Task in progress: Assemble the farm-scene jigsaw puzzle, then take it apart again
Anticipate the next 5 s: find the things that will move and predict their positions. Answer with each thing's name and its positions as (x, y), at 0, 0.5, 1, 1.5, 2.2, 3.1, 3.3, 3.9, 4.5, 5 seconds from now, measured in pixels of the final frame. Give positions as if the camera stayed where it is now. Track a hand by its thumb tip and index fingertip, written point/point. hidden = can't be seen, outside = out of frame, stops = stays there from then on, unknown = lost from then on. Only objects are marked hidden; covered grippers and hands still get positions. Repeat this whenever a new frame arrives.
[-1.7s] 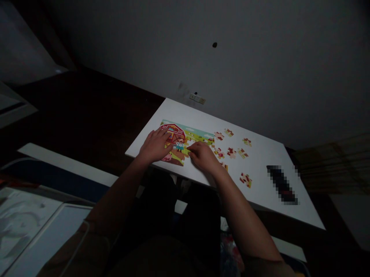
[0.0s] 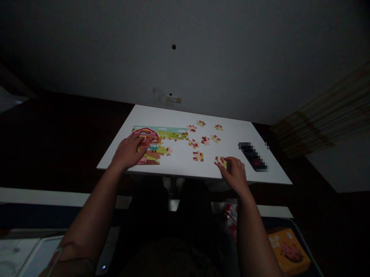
pink cow-face jigsaw piece: (198, 156) (198, 156) (198, 156) (195, 158) (174, 151) stops
yellow and red jigsaw piece: (194, 144) (194, 144) (194, 144) (194, 144) (194, 144) (192, 144) (192, 145) (182, 145) (167, 143) (164, 142)
right hand: (219, 165)/(223, 161) (220, 158)/(221, 158) (214, 159)/(214, 156) (197, 161)/(198, 155) (176, 150)/(176, 147) (193, 147)/(195, 143) (194, 148)/(195, 145) (182, 144)/(184, 142) (167, 142)/(168, 141) (163, 145)/(162, 144)

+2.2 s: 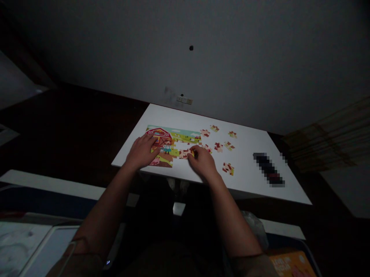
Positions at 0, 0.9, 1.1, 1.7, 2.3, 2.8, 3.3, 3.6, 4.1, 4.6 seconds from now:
yellow and red jigsaw piece: (206, 148) (205, 149) (205, 150) (196, 149) (180, 145) stops
right hand: (189, 154)/(189, 151) (206, 152)/(208, 148) (207, 153)/(208, 150) (197, 148)/(199, 147) (180, 145)/(181, 144) (176, 147)/(175, 146) (222, 155)/(216, 149) (228, 169)/(227, 163) (228, 169)/(230, 162) (231, 156)/(227, 149)

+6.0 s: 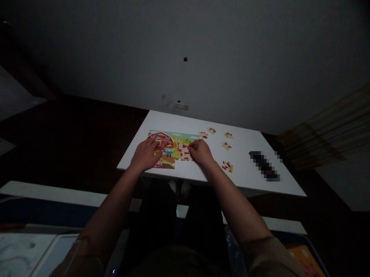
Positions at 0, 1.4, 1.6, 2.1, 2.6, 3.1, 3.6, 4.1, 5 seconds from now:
yellow-green cow-leg jigsaw piece: (227, 146) (226, 145) (223, 147) (200, 151) (189, 158) (176, 166) (175, 167) (175, 167) (189, 166)
left hand: (160, 152)/(161, 143) (195, 165)/(192, 149) (196, 167)/(195, 149) (197, 167)/(195, 149) (176, 155)/(180, 142) (166, 163)/(171, 155) (166, 162)/(170, 155) (166, 162)/(170, 155) (167, 162)/(175, 152)
right hand: (190, 147)/(188, 148) (227, 149)/(228, 146) (226, 149)/(227, 148) (203, 150)/(202, 149) unknown

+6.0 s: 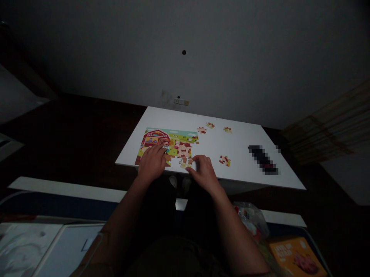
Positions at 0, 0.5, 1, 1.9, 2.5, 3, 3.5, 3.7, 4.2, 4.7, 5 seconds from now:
yellow-green cow-leg jigsaw piece: (186, 162) (192, 163) (180, 158) (178, 157) (190, 160) (206, 159) stops
pink jigsaw piece with brown spots: (202, 130) (202, 130) (202, 130) (202, 130) (202, 130) (202, 130) (204, 129) (206, 130) (210, 133) (210, 138) (204, 141)
left hand: (164, 158)/(171, 148) (166, 150)/(170, 144) (151, 148)/(154, 143) (152, 148)/(155, 144) (152, 148)/(154, 143) (153, 147)/(155, 143) (154, 148)/(156, 143) (154, 148)/(157, 143) (154, 149)/(159, 141) (153, 149)/(157, 142) (153, 148)/(154, 143)
right hand: (190, 167)/(192, 162) (199, 162)/(197, 160) (186, 156)/(184, 155) (184, 154)/(181, 154) (197, 156)/(193, 154) (218, 144)/(215, 142) (209, 126)/(212, 127) (212, 128)/(211, 128) (212, 135)/(211, 132) (211, 142)/(211, 134) (208, 142)/(212, 133)

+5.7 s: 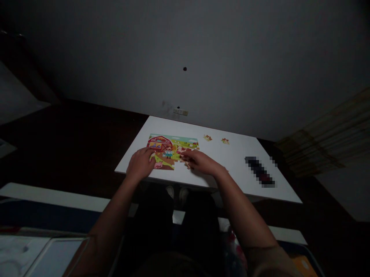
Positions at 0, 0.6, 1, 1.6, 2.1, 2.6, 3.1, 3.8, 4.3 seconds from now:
pink jigsaw piece with brown spots: (195, 159) (189, 165) (189, 165) (188, 166) (194, 165) (198, 154) (196, 154) stops

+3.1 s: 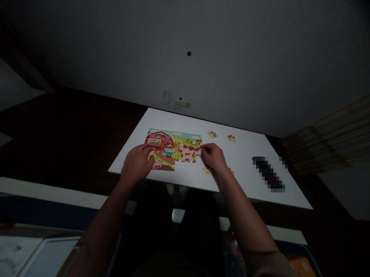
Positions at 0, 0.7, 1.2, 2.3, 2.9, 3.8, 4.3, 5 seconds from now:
pink jigsaw piece with brown spots: (198, 152) (198, 151) (198, 152) (202, 152) (189, 159) (204, 152) (218, 155) (218, 155)
yellow-green jigsaw piece with brown marks: (231, 138) (231, 138) (231, 138) (231, 138) (231, 138) (231, 138) (232, 138) (210, 152)
right hand: (203, 150)/(200, 148) (199, 151)/(198, 148) (199, 151)/(198, 147) (202, 151)/(208, 150) (191, 160)/(193, 154) (209, 154)/(207, 150) (236, 140)/(235, 136) (214, 149)/(213, 144)

